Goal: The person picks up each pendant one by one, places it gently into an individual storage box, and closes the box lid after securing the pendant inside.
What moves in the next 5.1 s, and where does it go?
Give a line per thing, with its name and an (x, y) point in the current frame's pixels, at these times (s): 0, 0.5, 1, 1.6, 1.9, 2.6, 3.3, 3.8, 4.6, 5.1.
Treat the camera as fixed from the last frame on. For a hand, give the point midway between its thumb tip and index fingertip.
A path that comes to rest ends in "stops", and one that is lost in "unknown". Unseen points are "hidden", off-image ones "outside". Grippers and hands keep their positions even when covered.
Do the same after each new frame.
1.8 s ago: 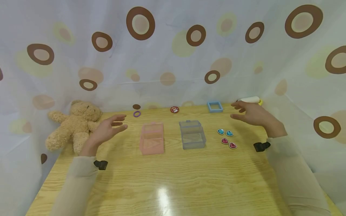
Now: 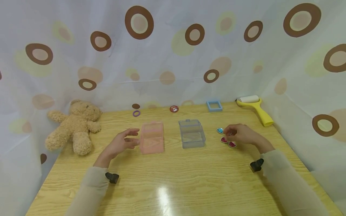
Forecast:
pink heart pendant: (224, 140) (224, 140) (224, 139) (221, 135) (216, 131) (203, 127) (185, 129) (172, 131) (158, 137) (154, 140)
right hand: (226, 135) (225, 138) (225, 139) (223, 135) (219, 132) (206, 128) (188, 129) (176, 132) (162, 138) (160, 140)

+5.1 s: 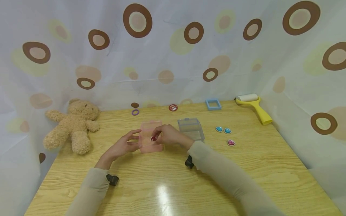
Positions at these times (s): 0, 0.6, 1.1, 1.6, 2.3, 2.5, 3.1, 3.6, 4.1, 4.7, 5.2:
pink heart pendant: (154, 139) (153, 140) (153, 146) stops
right hand: (159, 139) (157, 140) (157, 140) (159, 137) (168, 131) (173, 130) (187, 127) (199, 126) (212, 127) (224, 134) (229, 138)

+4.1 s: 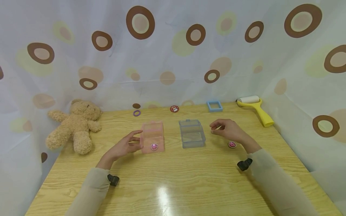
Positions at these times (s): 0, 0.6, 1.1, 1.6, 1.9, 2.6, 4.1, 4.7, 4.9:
pink heart pendant: (232, 145) (232, 145) (232, 145) (232, 143) (231, 144) (227, 135) (202, 126) (186, 127) (182, 127)
right hand: (213, 128) (225, 135) (231, 139) (231, 142) (231, 142) (227, 135) (204, 127) (189, 127) (185, 127)

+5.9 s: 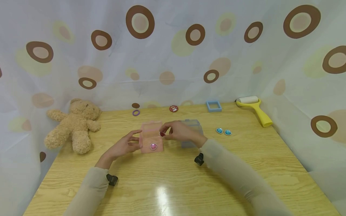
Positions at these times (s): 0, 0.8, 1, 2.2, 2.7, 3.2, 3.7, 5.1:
pink heart pendant: (162, 134) (155, 138) stops
left hand: (147, 137) (147, 137) (147, 137) (147, 137) (147, 137) (145, 135) (144, 130) (171, 131)
right hand: (166, 134) (160, 138) (159, 139) (160, 137) (162, 134) (171, 130) (181, 126) (208, 121)

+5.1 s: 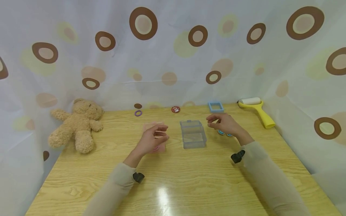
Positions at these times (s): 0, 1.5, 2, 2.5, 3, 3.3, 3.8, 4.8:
blue heart pendant: (221, 133) (221, 132) (221, 131) (221, 131) (216, 129) (214, 127) (207, 127) (196, 132)
left hand: (173, 131) (190, 133) stops
right hand: (210, 122) (222, 128) (222, 130) (222, 131) (217, 128) (216, 127) (209, 128) (199, 132)

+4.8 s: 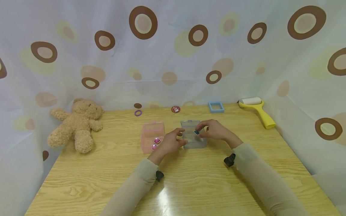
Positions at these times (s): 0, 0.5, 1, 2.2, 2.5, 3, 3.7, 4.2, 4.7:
blue heart pendant: (196, 132) (195, 135) (194, 140) stops
blue heart pendant: hidden (229, 134) (229, 134) (229, 134) (229, 134) (229, 133) (228, 131) (222, 129) (212, 128)
right hand: (199, 132) (198, 135) (200, 133) (225, 127) (229, 129) (229, 132) (228, 131) (223, 129) (214, 128)

